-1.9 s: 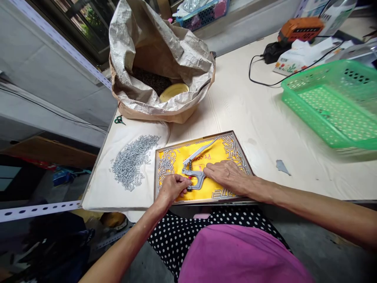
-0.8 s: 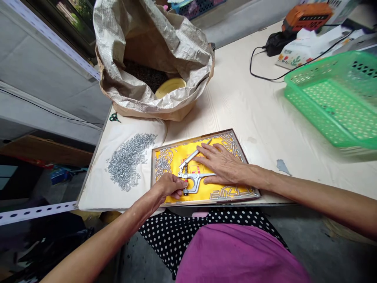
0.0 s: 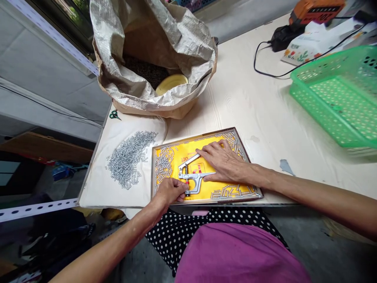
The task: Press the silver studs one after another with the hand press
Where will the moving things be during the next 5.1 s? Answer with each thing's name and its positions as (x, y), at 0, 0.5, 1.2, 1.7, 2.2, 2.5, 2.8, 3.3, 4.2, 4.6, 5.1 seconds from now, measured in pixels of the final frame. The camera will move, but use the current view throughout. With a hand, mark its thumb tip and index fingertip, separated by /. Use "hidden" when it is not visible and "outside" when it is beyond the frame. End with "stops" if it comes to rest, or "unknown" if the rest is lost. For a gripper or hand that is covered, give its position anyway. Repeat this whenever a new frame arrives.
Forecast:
silver hand press pliers: (193, 173) (198, 172) (200, 168) (191, 171) (193, 170) (192, 173) (193, 170) (190, 170) (190, 169) (190, 169) (196, 168)
small silver stud: hidden hidden hidden hidden hidden hidden (146, 158) (175, 174) (182, 182) (182, 183) hidden
left hand: (193, 185)/(187, 192) (202, 182)/(198, 159) (204, 177)/(204, 168) (201, 185)/(201, 180) (166, 179)/(167, 177) (141, 162)/(144, 163) (144, 161)/(148, 165) (175, 176)/(176, 177) (184, 181)/(181, 186) (184, 181)/(182, 187) (197, 177)/(196, 160)
right hand: (203, 178)/(197, 152) (206, 177)/(198, 157) (209, 176)/(206, 161) (203, 151)/(205, 154) (202, 151)/(207, 154) (202, 166)/(202, 163) (204, 175)/(205, 176) (204, 173)/(203, 177) (205, 173)/(203, 176) (205, 177)/(194, 151) (204, 173)/(200, 161)

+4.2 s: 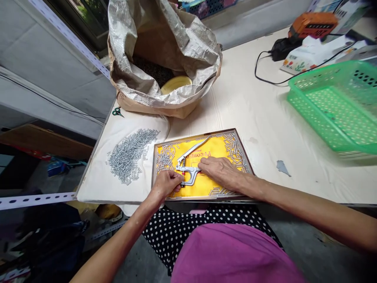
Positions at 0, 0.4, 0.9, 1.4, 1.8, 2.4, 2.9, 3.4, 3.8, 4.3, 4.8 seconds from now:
silver hand press pliers: (191, 167) (191, 167) (197, 165) (200, 165) (187, 167) (190, 170) (192, 170) (198, 168) (196, 169) stops
small silver stud: hidden hidden hidden hidden hidden hidden (152, 159) (179, 173) (188, 180) stops
left hand: (184, 178)/(181, 183) (184, 178)/(182, 183) (197, 174)/(196, 158) (201, 170)/(200, 167) (211, 180)/(211, 179) (141, 159)/(143, 160) (151, 161)/(153, 161) (179, 172)/(179, 175) (191, 178)/(187, 182) stops
right hand: (205, 171)/(202, 174) (205, 175)/(195, 149) (204, 171)/(201, 159) (208, 165)/(206, 165) (205, 147)/(206, 149) (208, 149)/(208, 151) (204, 175)/(204, 178) (212, 170)/(213, 174) (213, 172)/(209, 175) (211, 175)/(207, 176) (210, 174)/(206, 175)

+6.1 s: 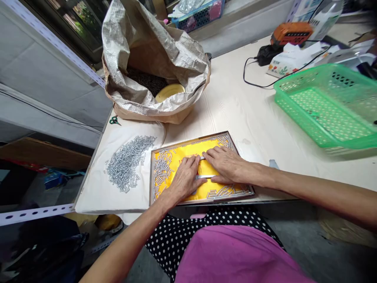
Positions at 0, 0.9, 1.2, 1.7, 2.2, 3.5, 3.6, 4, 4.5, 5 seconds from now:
silver hand press pliers: (200, 171) (190, 174) (196, 171) (193, 166) (199, 166) (193, 175) stops
small silver stud: hidden hidden hidden hidden hidden hidden (141, 161) (177, 181) (183, 185) (183, 185)
left hand: (206, 178)/(203, 158) (221, 187)/(219, 177) (201, 179)/(198, 168) (171, 174)/(172, 173) (174, 164)/(170, 151) (140, 164)/(142, 166) (140, 163)/(143, 165) (181, 182)/(178, 183) (187, 183)/(182, 188) (188, 185)/(180, 190)
right hand: (210, 177)/(204, 160) (205, 153)/(205, 154) (202, 156)/(202, 154) (204, 170)/(207, 173) (213, 173)/(218, 177) (204, 180)/(207, 180) (204, 180)/(206, 179) (204, 180)/(204, 179) stops

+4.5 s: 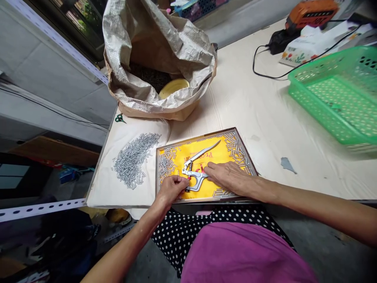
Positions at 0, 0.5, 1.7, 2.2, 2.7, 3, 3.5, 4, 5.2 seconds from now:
silver hand press pliers: (197, 171) (198, 171) (198, 172) (206, 169) (195, 168) (193, 173) (195, 175) (202, 171) (199, 170)
left hand: (192, 180)/(187, 186) (194, 182)/(186, 188) (198, 180)/(193, 172) (211, 173)/(207, 165) (215, 180)/(214, 169) (224, 189)/(221, 178) (185, 184)/(185, 189) (148, 159)/(151, 157) (194, 179)/(190, 184)
right hand: (210, 176)/(208, 177) (210, 176)/(207, 178) (211, 177)/(200, 158) (212, 170)/(213, 165) (212, 173)/(208, 158) (203, 150)/(204, 152) (207, 180)/(211, 182) (215, 177)/(222, 181) (217, 179)/(206, 179)

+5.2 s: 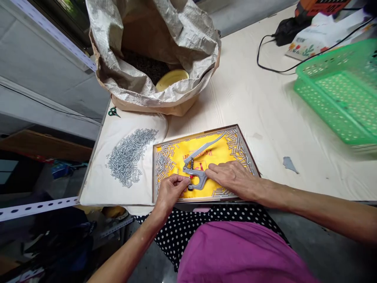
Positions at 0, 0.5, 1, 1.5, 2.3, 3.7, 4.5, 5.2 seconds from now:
silver hand press pliers: (198, 169) (197, 170) (197, 171) (198, 172) (206, 163) (199, 165) stops
small silver stud: hidden hidden hidden hidden hidden (143, 156) (176, 173) (190, 179)
left hand: (193, 178)/(188, 183) (193, 181)/(189, 187) (191, 184)/(189, 188) (192, 180)/(190, 181) (208, 166)/(206, 163) (142, 157)/(142, 161) (177, 173)/(175, 172) (194, 178)/(189, 180)
right hand: (216, 178)/(205, 178) (213, 175)/(208, 179) (208, 177)/(201, 153) (209, 172)/(199, 153) (214, 161)/(213, 164) (213, 168)/(216, 170) (215, 170)/(212, 174) (215, 174)/(212, 178)

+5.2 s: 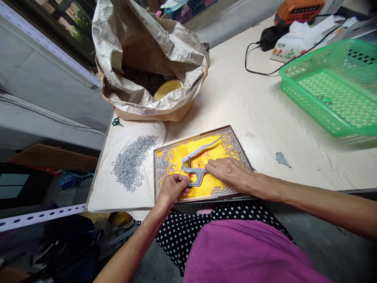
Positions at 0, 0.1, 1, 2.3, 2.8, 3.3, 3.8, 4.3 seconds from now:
left hand: (193, 179)/(189, 181) (192, 181)/(190, 183) (189, 181)/(188, 186) (204, 180)/(205, 177) (183, 179)/(183, 186) (141, 179)/(142, 180) (141, 181)/(145, 182) (143, 183)/(146, 184)
right hand: (213, 173)/(210, 177) (212, 173)/(210, 177) (211, 173)/(205, 152) (202, 155)/(203, 153) (206, 175)/(211, 177) stops

